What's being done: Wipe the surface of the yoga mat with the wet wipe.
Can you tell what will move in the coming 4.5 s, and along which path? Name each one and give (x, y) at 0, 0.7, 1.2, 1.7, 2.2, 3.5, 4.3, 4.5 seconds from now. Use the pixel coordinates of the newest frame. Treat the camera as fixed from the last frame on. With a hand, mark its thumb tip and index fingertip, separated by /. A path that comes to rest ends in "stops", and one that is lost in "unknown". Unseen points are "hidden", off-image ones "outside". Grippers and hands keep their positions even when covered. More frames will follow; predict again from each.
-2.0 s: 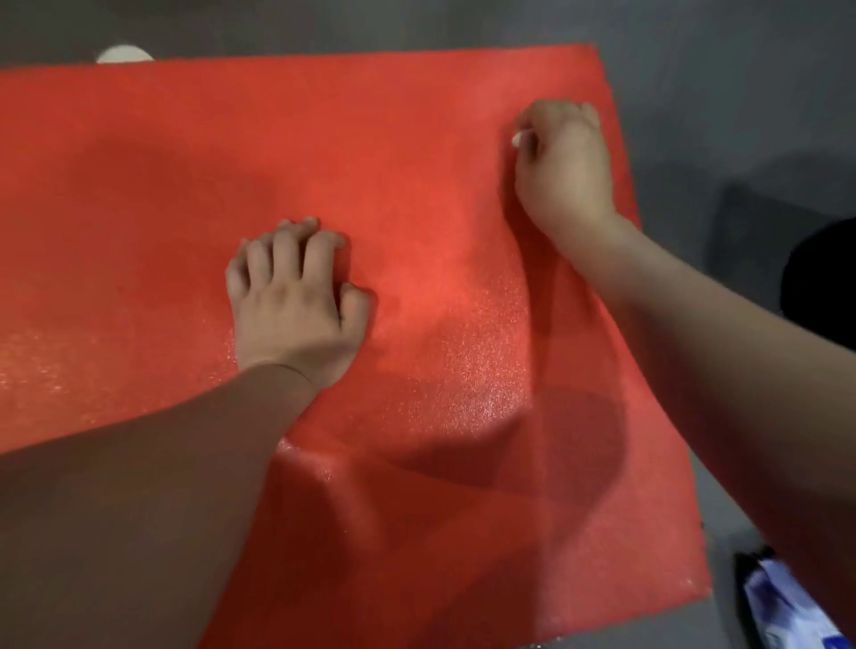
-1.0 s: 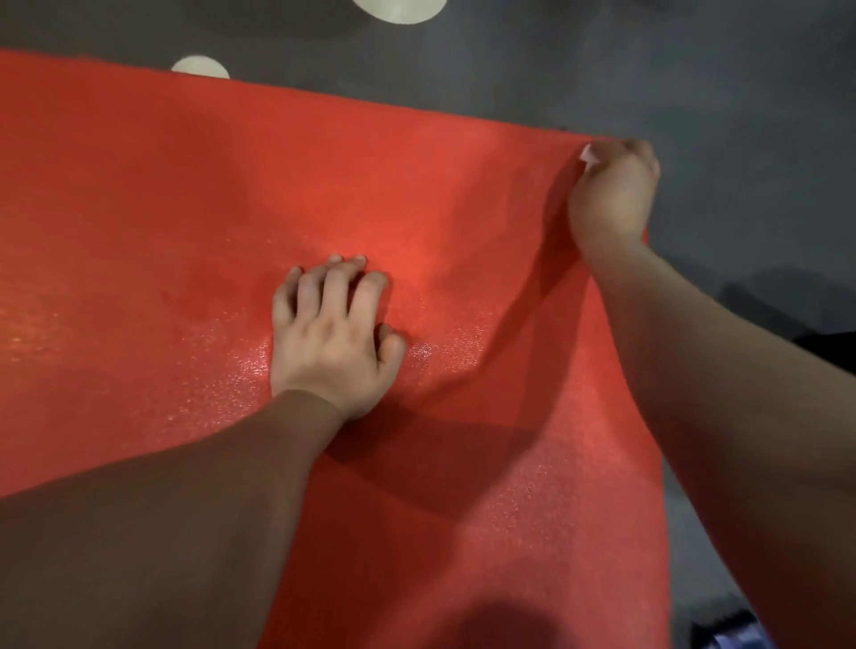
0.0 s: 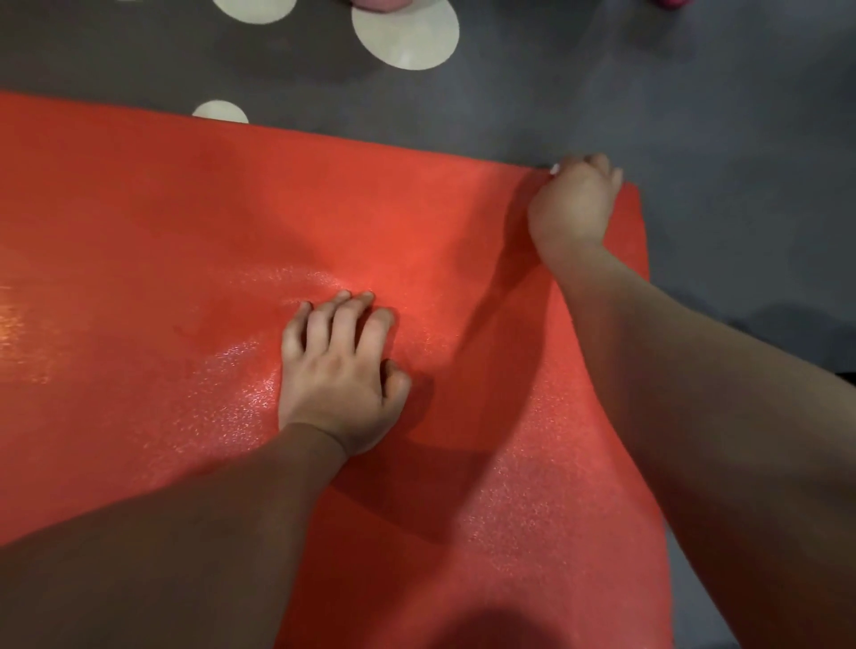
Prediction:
crumpled white wet wipe: (554, 169) (410, 196) (424, 280) (435, 313) (457, 326) (491, 376) (516, 351) (408, 454)
left hand: (387, 364)/(379, 316) (389, 365)/(379, 316) (389, 363)/(378, 317) (392, 363)/(381, 320) (391, 364)/(380, 321) (391, 366)/(384, 325) (328, 429)/(363, 360) (332, 464)/(358, 370)
right hand: (568, 184)/(561, 174) (434, 213)/(412, 213) (451, 307)/(421, 301) (462, 351)/(431, 337) (485, 371)/(453, 357) (517, 411)/(487, 394) (535, 393)/(510, 367) (425, 496)/(406, 467)

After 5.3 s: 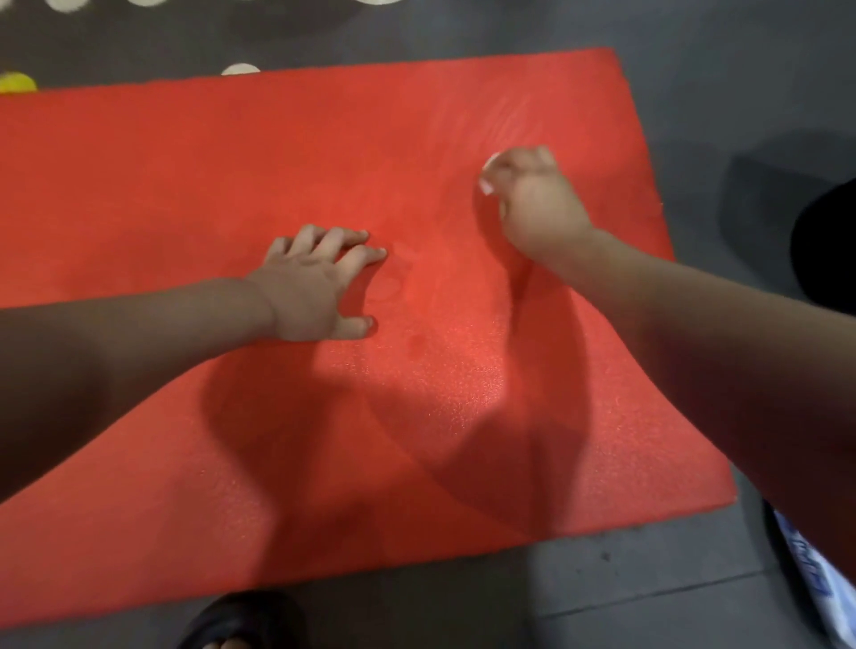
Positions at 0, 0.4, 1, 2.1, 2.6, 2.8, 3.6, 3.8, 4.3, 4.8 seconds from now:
crumpled white wet wipe: (488, 171) (435, 174) (461, 129) (409, 408) (447, 399) (470, 382) (459, 266) (452, 437) (494, 460) (509, 471)
left hand: (378, 328)/(384, 246) (378, 327)/(384, 246) (373, 320)/(385, 243) (363, 331)/(352, 246) (364, 361)/(407, 301) (365, 361)/(406, 302) (372, 359)/(406, 301) (362, 361)/(400, 304) (410, 371)/(441, 317) (415, 375)/(439, 320)
right hand: (512, 197)/(492, 194) (453, 190)/(444, 193) (478, 140)/(468, 139) (423, 406)/(410, 399) (461, 407)/(449, 399) (484, 392)/(471, 381) (474, 279)/(461, 276) (466, 439)/(454, 434) (512, 462)/(495, 452) (520, 484)/(511, 459)

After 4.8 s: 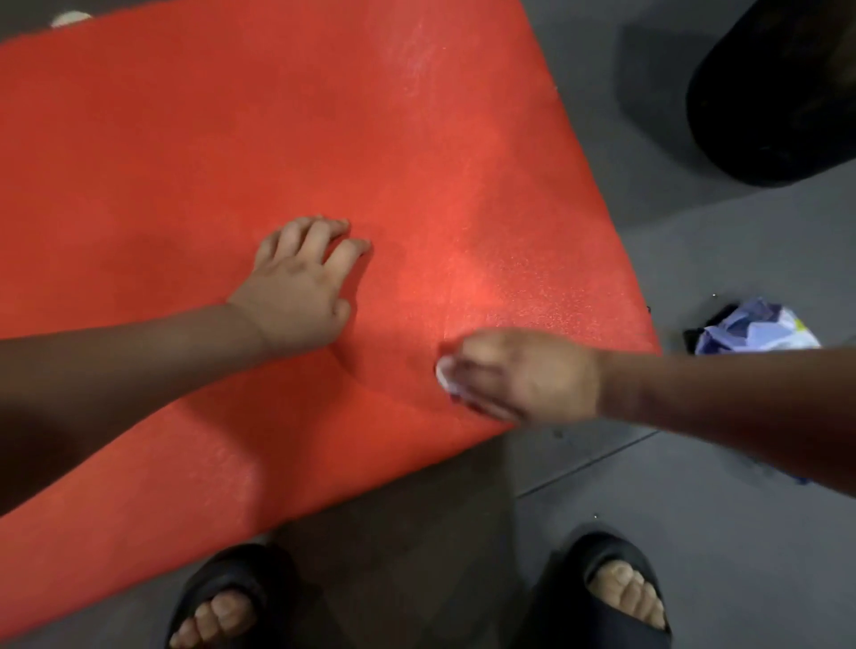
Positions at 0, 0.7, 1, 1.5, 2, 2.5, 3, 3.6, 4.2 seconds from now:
crumpled white wet wipe: (445, 375) (467, 391) (506, 319) (462, 359) (522, 386) (541, 388) (401, 442) (387, 381) (369, 338)
left hand: (339, 308)/(355, 251) (347, 325)/(363, 262) (356, 352)/(388, 300) (356, 353)/(386, 301) (353, 350)/(386, 300) (352, 351)/(385, 299) (352, 348)/(387, 301) (314, 353)/(355, 294) (305, 367)/(323, 297)
right hand: (456, 382)/(447, 364) (485, 398)/(471, 386) (530, 324)/(538, 312) (479, 379)/(469, 362) (521, 396)/(527, 371) (541, 392)/(550, 368) (413, 457)/(409, 440) (396, 383)/(388, 373) (374, 340)/(370, 330)

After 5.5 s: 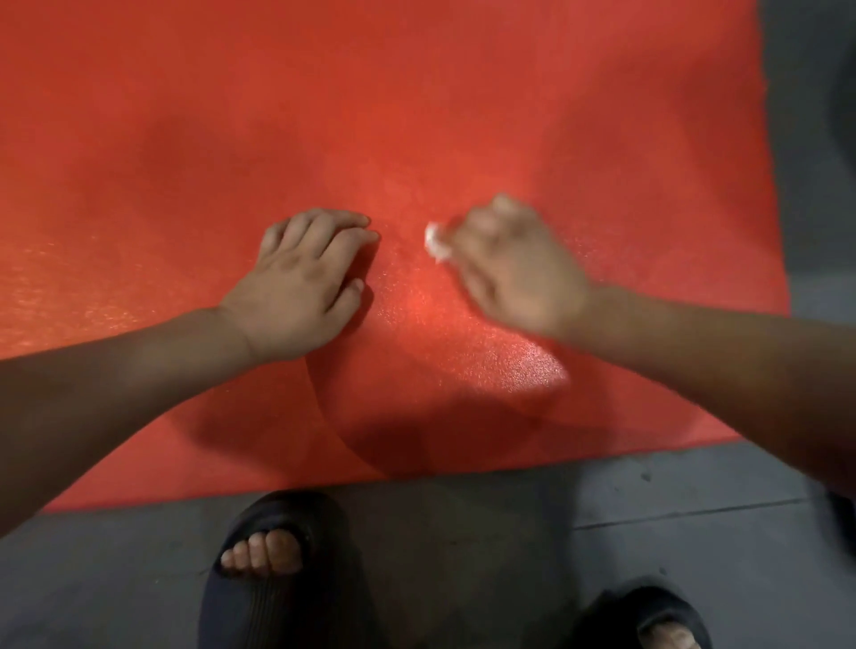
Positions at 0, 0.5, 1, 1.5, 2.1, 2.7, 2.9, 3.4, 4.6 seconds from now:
crumpled white wet wipe: (435, 242) (411, 232) (376, 242) (361, 262) (408, 441) (419, 463) (446, 338) (504, 460) (363, 440)
left hand: (358, 284)/(364, 237) (347, 288)/(356, 240) (331, 291)/(348, 247) (304, 294)/(327, 261) (306, 313)/(322, 266) (331, 350)/(346, 293) (333, 351)/(347, 295) (334, 354)/(346, 296) (325, 349)/(325, 282)
right hand: (456, 255)/(435, 232) (432, 242)/(419, 227) (393, 252)/(378, 234) (389, 271)/(370, 261) (427, 436)/(397, 429) (439, 458)/(420, 446) (465, 345)/(452, 326) (521, 455)/(507, 445) (376, 443)/(366, 420)

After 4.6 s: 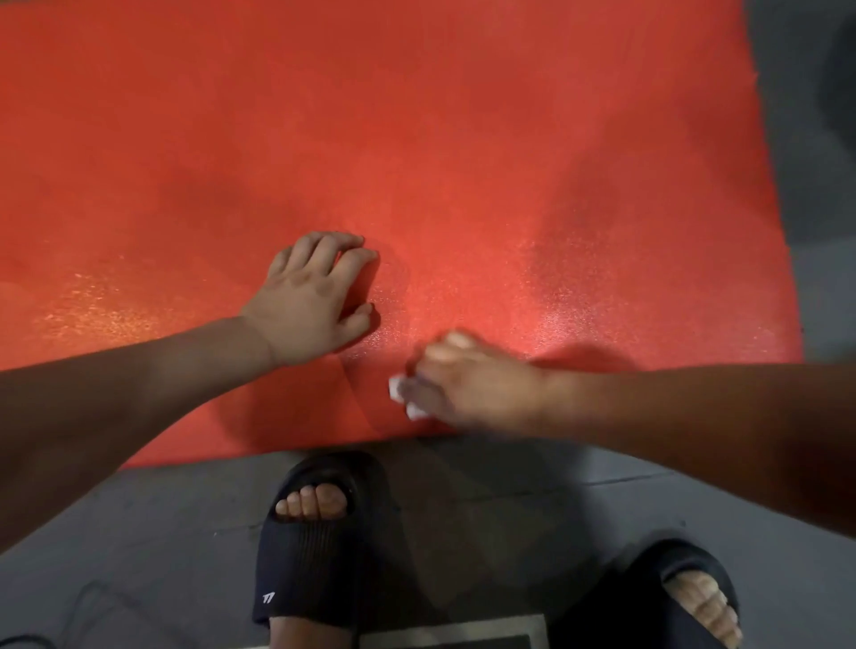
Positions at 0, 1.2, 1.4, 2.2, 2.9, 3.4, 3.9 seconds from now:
crumpled white wet wipe: (403, 395) (445, 395) (486, 220) (512, 190) (593, 16) outside outside
left hand: (369, 314)/(366, 259) (369, 311)/(368, 260) (384, 288)/(371, 255) (427, 169)/(417, 152) (402, 74)/(380, 34) (410, 77)/(381, 34) (410, 76)/(382, 36)
right hand: (415, 396)/(404, 378) (458, 387)/(440, 380) (491, 225)/(496, 211) (516, 198)/(520, 187) (604, 18)/(607, 26) outside outside

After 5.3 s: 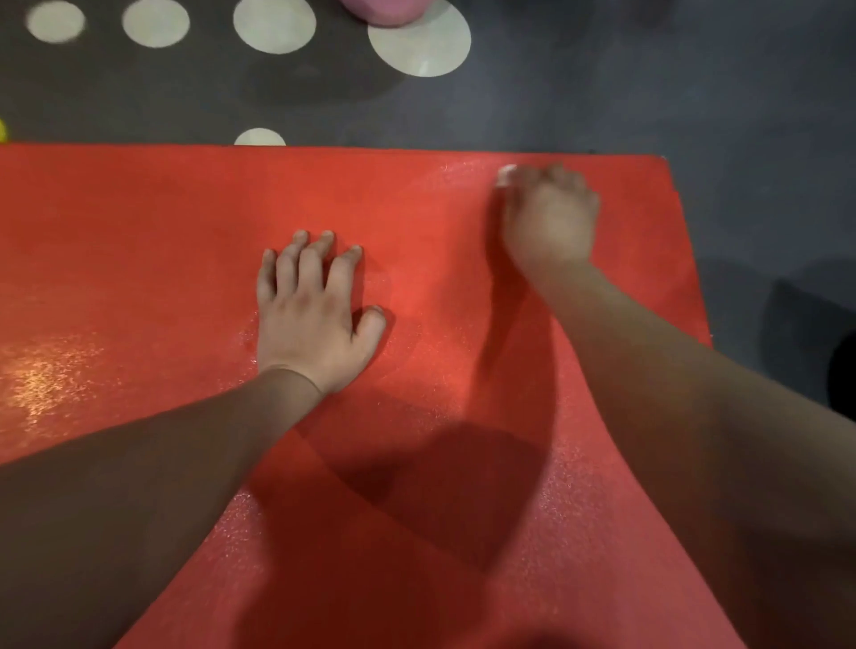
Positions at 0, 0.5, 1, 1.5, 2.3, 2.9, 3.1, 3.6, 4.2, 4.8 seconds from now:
crumpled white wet wipe: (506, 175) (509, 202) (526, 251) (571, 248) (525, 267) (516, 220) (480, 215) (427, 202) (429, 167) (545, 211)
left hand: (375, 308)/(349, 253) (374, 308)/(348, 254) (372, 307)/(348, 255) (372, 306)/(348, 254) (373, 307)/(349, 255) (366, 306)/(348, 254) (361, 307)/(347, 256) (363, 308)/(347, 256) (365, 309)/(349, 255) (358, 305)/(347, 256)
right hand: (520, 186)/(521, 174) (522, 213)/(520, 196) (539, 257)/(536, 254) (589, 252)/(576, 255) (537, 277)/(531, 272) (533, 229)/(524, 223) (495, 225)/(489, 225) (444, 217)/(428, 207) (453, 177)/(438, 177) (557, 225)/(550, 216)

